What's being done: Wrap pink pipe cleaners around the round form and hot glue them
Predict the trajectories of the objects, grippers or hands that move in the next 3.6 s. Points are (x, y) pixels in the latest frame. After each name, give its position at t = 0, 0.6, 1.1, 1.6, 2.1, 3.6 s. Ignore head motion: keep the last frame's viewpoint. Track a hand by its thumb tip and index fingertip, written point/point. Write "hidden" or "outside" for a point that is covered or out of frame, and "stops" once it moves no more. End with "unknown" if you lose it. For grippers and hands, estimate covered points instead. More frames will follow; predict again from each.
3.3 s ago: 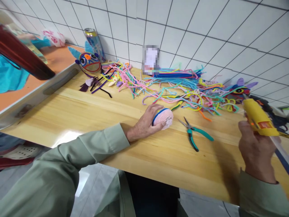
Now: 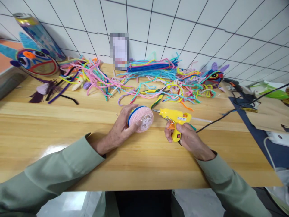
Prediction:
pink pipe-cleaner round form with blue rim: (141, 119) (144, 121) (155, 117) (156, 113) (156, 115) hidden
yellow hot glue gun: (176, 119) (180, 114) (183, 117) (183, 118) (189, 116) (187, 112)
left hand: (140, 122)/(139, 106) (140, 125)/(136, 106) (171, 126)/(161, 128) (166, 117)/(161, 120) (165, 116)/(160, 118) (166, 122)/(170, 113)
right hand: (177, 124)/(167, 128) (180, 119)/(166, 121) (179, 121)/(169, 131) (180, 122)/(169, 130) (187, 119)/(174, 126) (186, 117)/(173, 118)

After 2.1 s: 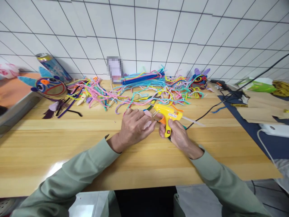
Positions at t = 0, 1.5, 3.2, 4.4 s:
yellow hot glue gun: (169, 115) (170, 112) (208, 110) (207, 109)
left hand: (153, 118)/(150, 120) (155, 123)/(158, 114) (138, 127)/(138, 113) (139, 118)/(134, 113)
right hand: (169, 118)/(163, 126) (169, 116)/(162, 119) (202, 116)/(205, 115) (144, 122)/(146, 108)

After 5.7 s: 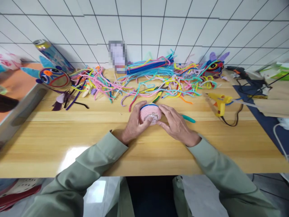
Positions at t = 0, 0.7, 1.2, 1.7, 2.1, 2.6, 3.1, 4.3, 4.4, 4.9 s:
yellow hot glue gun: (220, 101) (220, 101) (220, 102) (216, 100) (223, 90) (183, 113) (182, 116) (179, 120) stops
left hand: (151, 118)/(147, 103) (155, 122)/(150, 105) (153, 122)/(148, 105) (155, 122)/(151, 105) (155, 122)/(151, 104) (154, 123)/(150, 105) (153, 122)/(149, 105) (155, 124)/(150, 106) stops
right hand: (157, 122)/(157, 105) (156, 125)/(157, 106) (215, 109)/(217, 105) (210, 100)/(213, 103) (215, 97)/(212, 103) (178, 120)/(176, 120) (178, 124)/(177, 124) (175, 126)/(175, 125) (175, 126)/(175, 125) (175, 126)/(179, 130)

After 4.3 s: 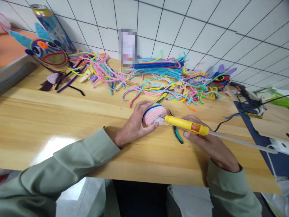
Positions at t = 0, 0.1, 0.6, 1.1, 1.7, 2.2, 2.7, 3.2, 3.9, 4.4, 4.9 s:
right hand: (181, 131)/(180, 130) (181, 131)/(179, 130) (181, 131)/(183, 135) (181, 131)/(181, 137) (181, 131)/(182, 138) (182, 131)/(184, 140) (181, 131)/(183, 139) (182, 131)/(182, 138) (181, 131)/(182, 138) (181, 131)/(182, 138) (181, 131)/(177, 129)

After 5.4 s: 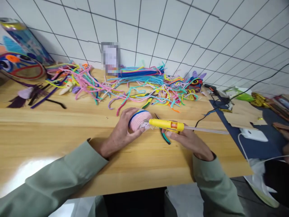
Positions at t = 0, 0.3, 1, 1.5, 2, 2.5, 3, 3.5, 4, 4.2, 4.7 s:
right hand: (163, 131)/(162, 134) (163, 132)/(163, 135) (164, 132)/(166, 138) stops

